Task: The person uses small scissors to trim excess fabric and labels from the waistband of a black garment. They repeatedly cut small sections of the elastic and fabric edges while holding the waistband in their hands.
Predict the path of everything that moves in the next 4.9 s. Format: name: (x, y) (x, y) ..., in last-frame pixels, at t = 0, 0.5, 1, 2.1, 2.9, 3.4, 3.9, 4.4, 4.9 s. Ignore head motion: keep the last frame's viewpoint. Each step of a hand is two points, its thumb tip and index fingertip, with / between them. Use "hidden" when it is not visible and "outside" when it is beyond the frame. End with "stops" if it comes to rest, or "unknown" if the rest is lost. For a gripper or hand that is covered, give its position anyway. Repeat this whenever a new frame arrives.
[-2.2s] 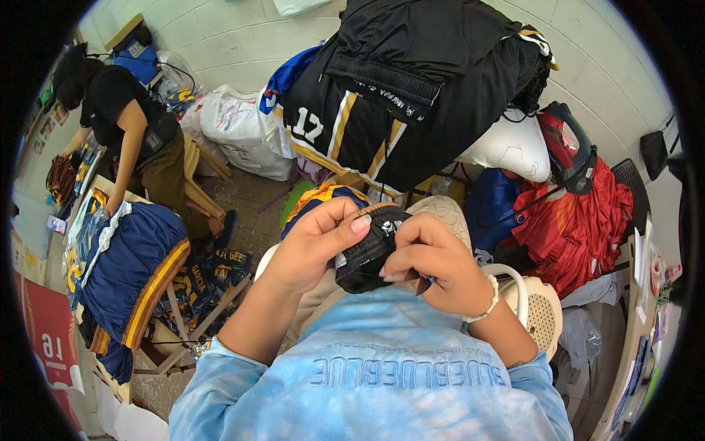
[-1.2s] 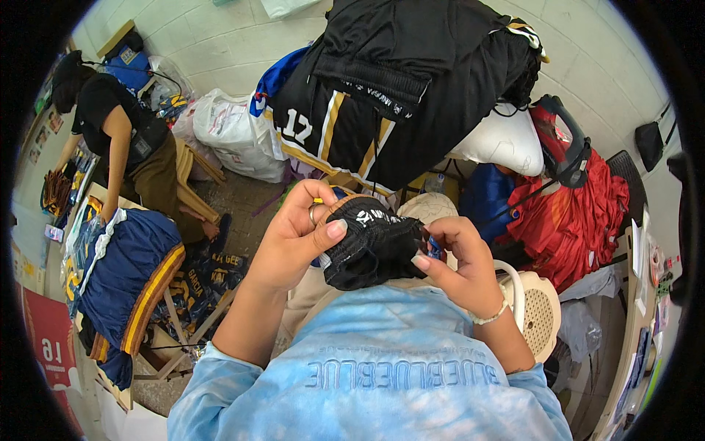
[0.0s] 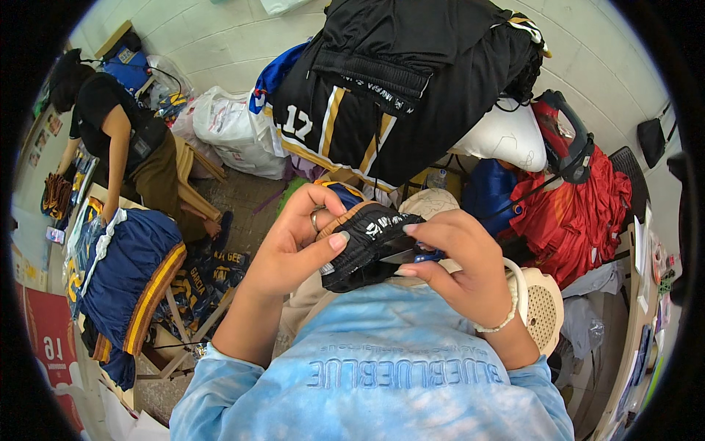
black and navy shorts with elastic waistband: (367, 247) (371, 249) (372, 247) (374, 248) (380, 251) (380, 249) (380, 249) (382, 249) (374, 250)
small blue and red thread snips: (420, 256) (398, 260) (444, 253) (418, 246) (409, 256) (408, 259) (407, 258) (403, 262) (445, 246)
left hand: (342, 238)/(338, 209) (350, 252)/(351, 218) (346, 245)/(343, 211) (351, 253)/(347, 221) (356, 257)/(353, 226) (357, 254)/(352, 223) (359, 253)/(357, 224) (359, 252)/(355, 226) (348, 235)/(343, 211)
right hand: (405, 275)/(415, 232) (403, 276)/(405, 245) (410, 263)/(411, 226) (422, 266)/(431, 234) (413, 275)/(421, 246) (415, 278)/(423, 246) (416, 280)/(422, 249) (412, 278)/(419, 249) (426, 250)/(417, 218)

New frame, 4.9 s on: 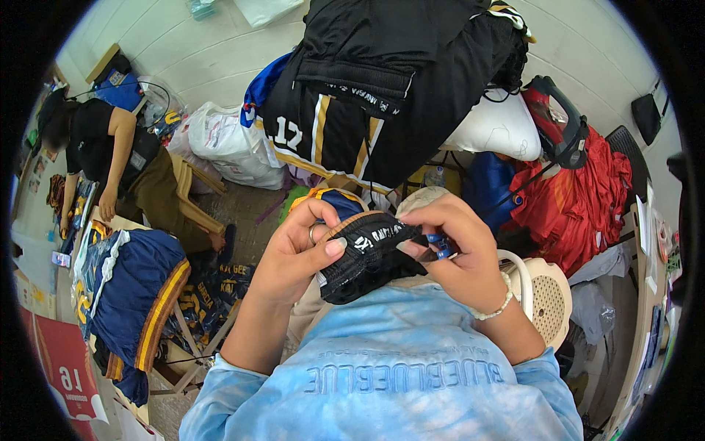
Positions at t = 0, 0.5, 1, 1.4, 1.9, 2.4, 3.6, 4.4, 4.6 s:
black and navy shorts with elastic waistband: (366, 256) (366, 256) (369, 254) (367, 252) (367, 242) (370, 245) (355, 235) (376, 250) (385, 250)
small blue and red thread snips: (437, 246) (412, 294) (451, 235) (425, 265) (414, 277) (407, 274) (409, 269) (434, 278) (438, 257)
left hand: (339, 243)/(333, 220) (345, 245)/(339, 223) (336, 244)/(328, 220) (343, 254)/(328, 211) (352, 277)/(324, 210) (355, 278)/(327, 215) (327, 214)/(327, 186) (357, 253)/(359, 199) (367, 264)/(377, 235)
right hand: (419, 251)/(406, 221) (397, 282)/(388, 276) (428, 258)/(437, 217) (412, 288)/(417, 249) (398, 298)/(410, 266) (390, 291)/(404, 264) (389, 291)/(396, 255) (414, 282)/(408, 274) (403, 275)/(413, 266)

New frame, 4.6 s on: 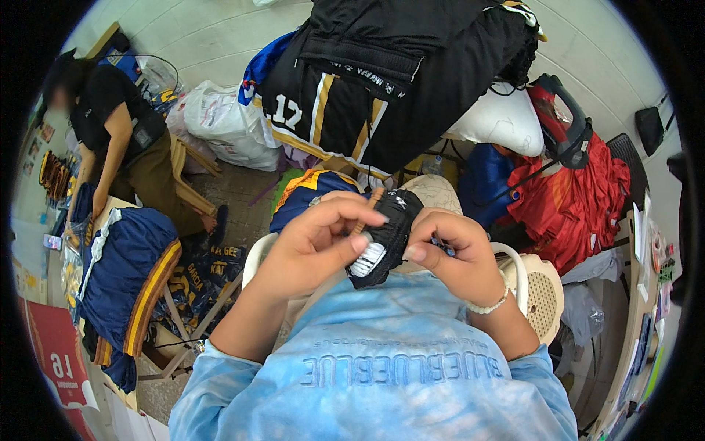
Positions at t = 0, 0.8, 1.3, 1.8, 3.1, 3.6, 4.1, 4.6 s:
black and navy shorts with elastic waistband: (386, 234) (385, 221) (383, 224) (383, 220) (352, 237) (368, 232) (383, 232) (376, 238)
small blue and red thread snips: (441, 245) (432, 228) (417, 258) (426, 251) (421, 215) (433, 214) (447, 207) (449, 213)
left hand: (366, 248)/(378, 218) (373, 239)/(377, 235) (360, 229)/(375, 226) (355, 228)/(371, 226) (318, 214)/(330, 192) (347, 246)/(350, 214) (365, 258)/(367, 224) (357, 246)/(364, 229)
right hand: (404, 261)/(414, 252) (410, 242)/(414, 199) (402, 276)/(418, 250) (406, 266)/(424, 247) (384, 220)/(397, 227) (396, 215)/(406, 226) (408, 209)/(421, 221) (409, 210)/(422, 222)

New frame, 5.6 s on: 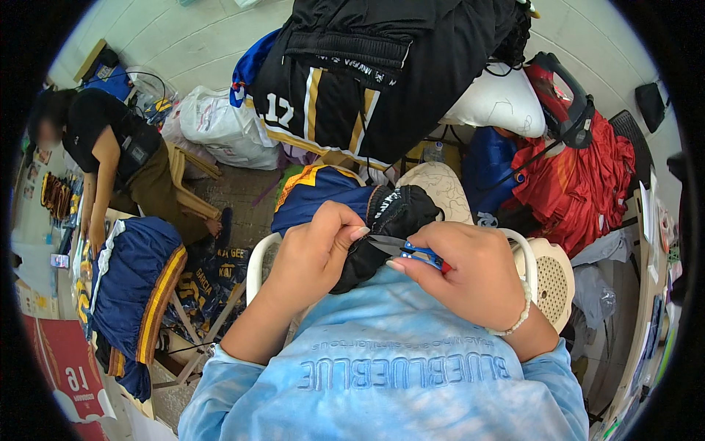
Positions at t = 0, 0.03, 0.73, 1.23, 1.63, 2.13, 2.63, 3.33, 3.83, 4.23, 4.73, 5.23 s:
black and navy shorts with elastic waistband: (380, 228) (380, 228) (379, 225) (387, 217) (375, 228) (380, 227) (370, 228) (372, 227) (372, 227) (367, 230) (371, 228) (366, 232)
small blue and red thread snips: (414, 254) (414, 252) (436, 224) (417, 238) (443, 202) (443, 202) (426, 253) (432, 226) (459, 205) (446, 219) (444, 223) (414, 251)
left hand: (356, 229)/(351, 223) (356, 228)/(351, 224) (358, 219)/(351, 218) (358, 219)/(354, 219) (291, 169)/(283, 154) (369, 212)/(367, 212) (341, 230)/(336, 223) (342, 229)/(337, 222) (337, 223)/(332, 217) stops
right hand: (403, 269)/(427, 253) (403, 268)/(427, 254) (424, 244)/(436, 222) (408, 250)/(428, 239) (420, 210)/(429, 196) (424, 216)/(428, 203) (410, 278)/(420, 241) (431, 239)/(429, 205) (442, 210)/(432, 195) (410, 226)/(417, 220) (420, 244)/(431, 201) (397, 275)/(407, 243)

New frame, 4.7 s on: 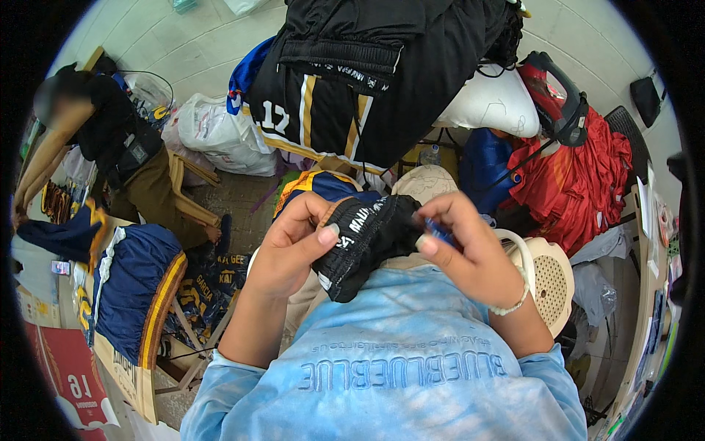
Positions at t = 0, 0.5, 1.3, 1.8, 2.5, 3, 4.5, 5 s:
small blue and red thread snips: (437, 232) (408, 260) (423, 240) (398, 288) (422, 243) (402, 255) stops
left hand: (332, 230)/(328, 226) (333, 231)/(329, 228) (332, 223)/(330, 226) (345, 222)/(344, 227) (331, 209)/(338, 217) stops
right hand: (413, 252)/(424, 209) (392, 283)/(401, 252) (401, 263)/(410, 231) (394, 274)/(374, 258) (400, 271)/(411, 230) (395, 268)/(405, 239) stops

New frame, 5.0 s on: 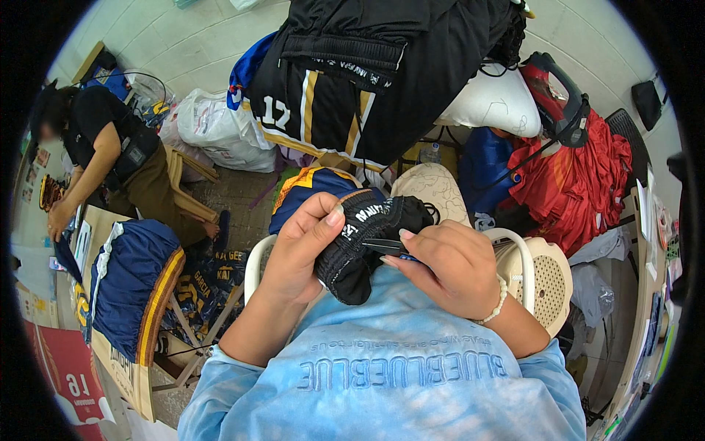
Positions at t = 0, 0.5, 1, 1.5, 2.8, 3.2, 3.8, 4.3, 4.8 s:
black and navy shorts with elastic waistband: (357, 239) (356, 240) (369, 238) (369, 238) (372, 237) (370, 238) (375, 234) (376, 238) (370, 239)
small blue and red thread snips: (401, 251) (408, 255) (426, 261) (436, 246) (427, 255) (445, 234) (473, 191) (440, 244) (430, 228)
left hand: (337, 208)/(343, 214) (333, 206)/(339, 212) (356, 228)/(350, 213) (349, 236)/(347, 213) (352, 244)/(353, 206) (365, 273)/(362, 207) (352, 257)/(363, 197) (353, 256)/(369, 202) (352, 248)/(367, 195)
right hand: (395, 262)/(407, 238) (392, 272)/(404, 240) (382, 274)/(385, 261) (414, 268)/(429, 230) (405, 269)/(419, 240) (418, 252)/(437, 203) (460, 196)/(456, 165) (418, 229)/(416, 222) (391, 250)/(391, 209)

